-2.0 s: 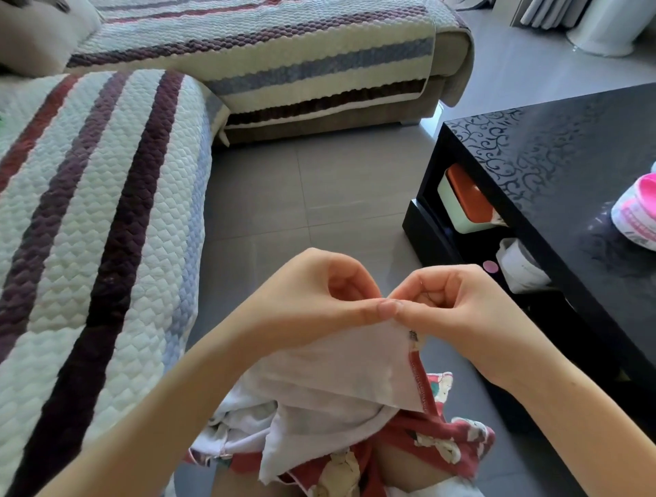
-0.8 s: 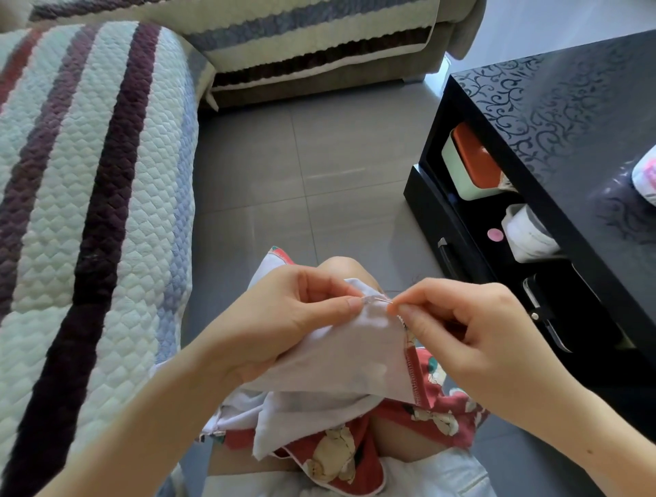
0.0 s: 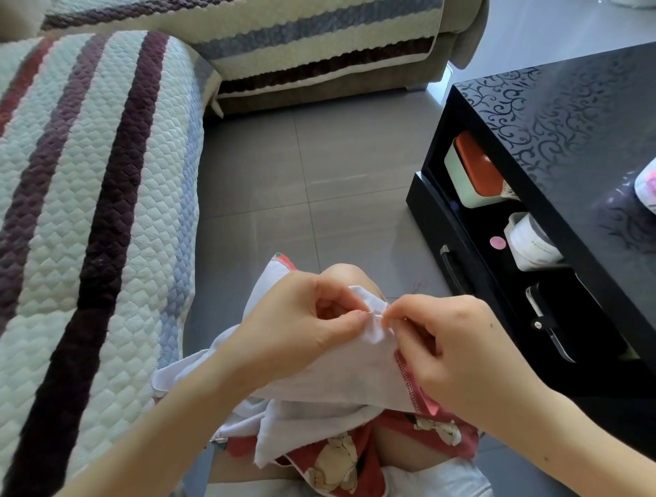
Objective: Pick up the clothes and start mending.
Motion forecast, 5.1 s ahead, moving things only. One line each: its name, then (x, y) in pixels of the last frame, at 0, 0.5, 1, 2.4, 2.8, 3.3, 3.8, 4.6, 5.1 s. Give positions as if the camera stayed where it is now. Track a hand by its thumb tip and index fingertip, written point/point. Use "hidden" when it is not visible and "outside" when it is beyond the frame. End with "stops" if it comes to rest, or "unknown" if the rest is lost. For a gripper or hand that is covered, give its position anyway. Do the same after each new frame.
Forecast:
red patterned garment with white inside: (328, 395) (332, 394) (331, 394) (326, 396) (321, 398) (324, 400) (325, 421) (318, 412) (312, 412)
sewing needle with red thread: (379, 315) (380, 320) (378, 314) (362, 289) (355, 307) (364, 201) (460, 117) (401, 206) (356, 280)
left hand: (371, 312)/(380, 323) (366, 315)/(371, 327) (369, 313)/(378, 325) (376, 275)/(375, 289) (368, 272)/(374, 285) (358, 274)/(361, 289) (348, 319)/(374, 327) (342, 329)/(368, 333) (335, 317)/(363, 321)
right hand: (399, 321)/(402, 341) (395, 329)/(379, 334) (398, 319)/(377, 322) (389, 275)/(381, 259) (361, 274)/(346, 273) (382, 160)/(388, 174) (458, 122)/(451, 128) (401, 220)/(403, 230) (340, 278)/(325, 283)

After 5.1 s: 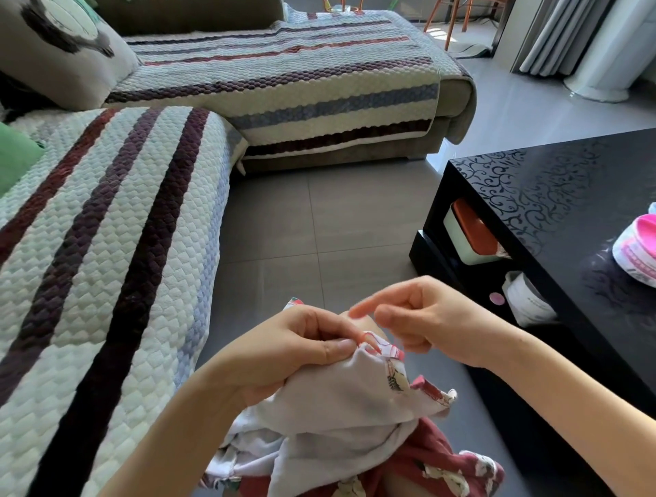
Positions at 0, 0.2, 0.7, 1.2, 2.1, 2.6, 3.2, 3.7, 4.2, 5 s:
red patterned garment with white inside: (338, 428) (340, 429) (341, 432) (343, 433) (346, 422) (344, 424) (346, 424) (349, 425) stops
sewing needle with red thread: (374, 318) (370, 332) (394, 251) (431, 292) (420, 322) (396, 341) (387, 337) (384, 345) (387, 346) (387, 339)
left hand: (357, 347)/(380, 351) (361, 351)/(382, 355) (372, 373)/(401, 378) (372, 369)/(400, 373) (376, 356)/(377, 349) (373, 337)/(374, 349) (372, 339)/(379, 350) (379, 347)/(383, 359) (378, 350)/(392, 357) (381, 345)/(391, 352)
right hand: (362, 315)/(348, 320) (362, 343)/(365, 349) (395, 262)/(402, 273) (445, 299)/(448, 300) (385, 354)/(389, 361) (405, 337)/(400, 351) (400, 339)/(393, 354) (400, 347)/(394, 364) (398, 346)/(393, 360) (407, 345)/(399, 356)

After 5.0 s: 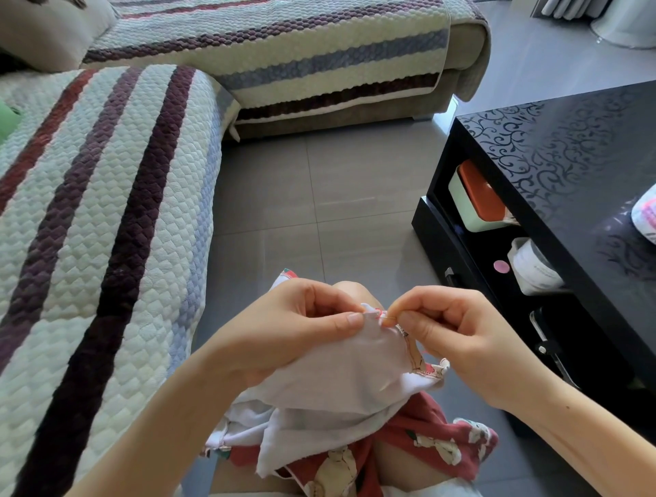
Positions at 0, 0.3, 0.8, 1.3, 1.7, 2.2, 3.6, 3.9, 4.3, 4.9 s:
sewing needle with red thread: (376, 314) (379, 318) (380, 310) (368, 293) (360, 299) (349, 273) (360, 281) (371, 270) (357, 295) (407, 281)
left hand: (367, 320)/(379, 327) (371, 324)/(382, 332) (376, 314)/(378, 334) (375, 303)/(378, 316) (372, 304)/(377, 315) (376, 308)/(374, 328) (362, 324)/(375, 324) (358, 315)/(364, 319) (367, 325)/(371, 330) (342, 331)/(345, 342)
right hand: (398, 319)/(387, 332) (392, 320)/(388, 336) (397, 322)/(402, 333) (373, 309)/(376, 322) (365, 285)/(363, 290) (354, 239)/(360, 253) (348, 291)/(363, 297) (357, 276)/(364, 278) (345, 296)/(348, 305) (394, 279)/(435, 301)

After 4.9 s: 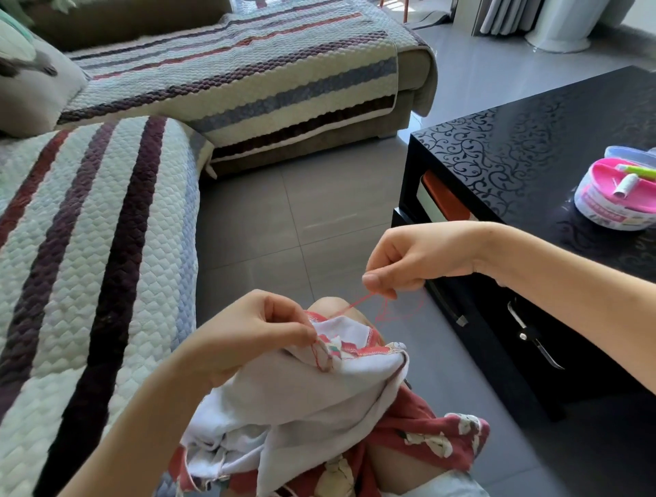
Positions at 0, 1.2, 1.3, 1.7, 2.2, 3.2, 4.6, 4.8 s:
red patterned garment with white inside: (313, 410) (308, 380) (306, 385) (310, 400) (287, 402) (273, 406) (288, 404) (284, 403)
sewing needle with red thread: (367, 285) (439, 199) (444, 213) (451, 161) (354, 219) (391, 214) (320, 258) (294, 292)
left hand: (316, 338)/(319, 347) (266, 292)/(285, 293) (264, 299)/(286, 300) (296, 337)/(295, 347) (269, 344)/(270, 351) (278, 319)/(285, 332) (301, 306)/(311, 311) (305, 306)/(310, 311)
right hand: (355, 284)/(394, 299) (431, 190)/(446, 218) (435, 195)/(441, 222) (454, 151)/(476, 173) (340, 215)/(344, 230) (402, 223)/(407, 221) (304, 249)/(289, 243) (288, 292)/(310, 319)

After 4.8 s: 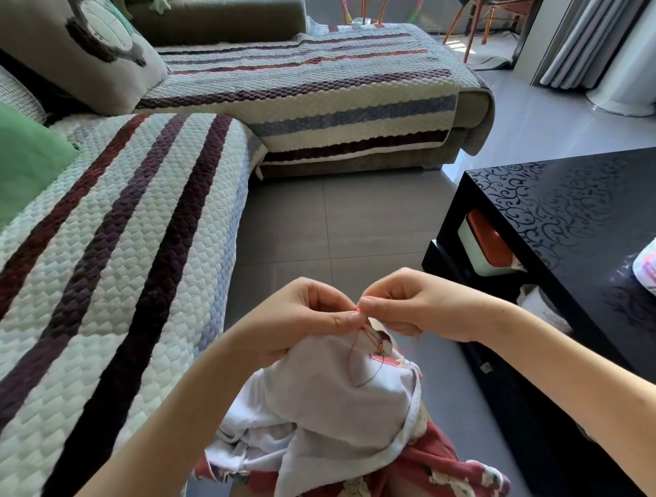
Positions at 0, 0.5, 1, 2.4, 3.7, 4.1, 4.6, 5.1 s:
red patterned garment with white inside: (336, 412) (341, 421) (343, 425) (353, 419) stops
sewing needle with red thread: (361, 306) (404, 231) (407, 257) (388, 339) stops
left hand: (368, 322)/(371, 328) (371, 325)/(376, 337) (374, 332)/(381, 349) (373, 337)/(376, 353) (381, 341)/(383, 354) (382, 339)/(390, 352) (381, 338)/(383, 353) (385, 338)/(389, 353)
right hand: (354, 305)/(374, 336) (402, 223)/(414, 237) (388, 243)/(398, 243) (405, 341)/(394, 348) (407, 350)/(391, 353) (399, 348)/(394, 355) (399, 344)/(391, 351) (396, 350)/(391, 355)

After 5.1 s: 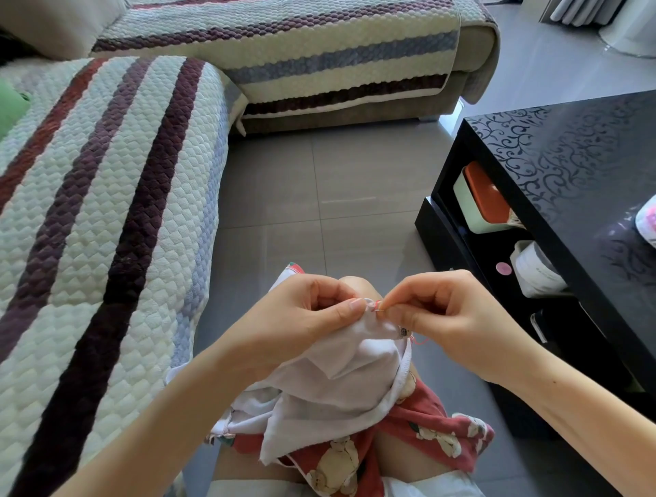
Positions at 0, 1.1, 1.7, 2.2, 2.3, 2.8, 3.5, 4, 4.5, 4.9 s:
red patterned garment with white inside: (333, 389) (335, 393) (338, 396) (332, 390) (331, 390) (341, 386) (329, 395) (329, 389) (321, 396) (322, 392)
sewing needle with red thread: (375, 307) (377, 285) (380, 276) (434, 179) (462, 162) (356, 277) (460, 239) (370, 241) (417, 207) (384, 217)
left hand: (369, 302)/(374, 317) (375, 285)/(382, 297) (401, 279)/(391, 288) (353, 293)/(360, 311) (351, 290)/(356, 312) (363, 288)/(367, 303) (363, 275)/(365, 287) (360, 271)/(370, 292) (356, 283)/(364, 304) (353, 271)/(363, 283)
right hand: (383, 313)/(376, 320) (375, 284)/(377, 291) (386, 258)/(378, 274) (424, 184)/(431, 184) (463, 162)/(457, 164) (346, 275)/(348, 291) (466, 247)/(471, 252) (358, 238)/(381, 259) (428, 207)/(435, 211) (378, 209)/(374, 220)

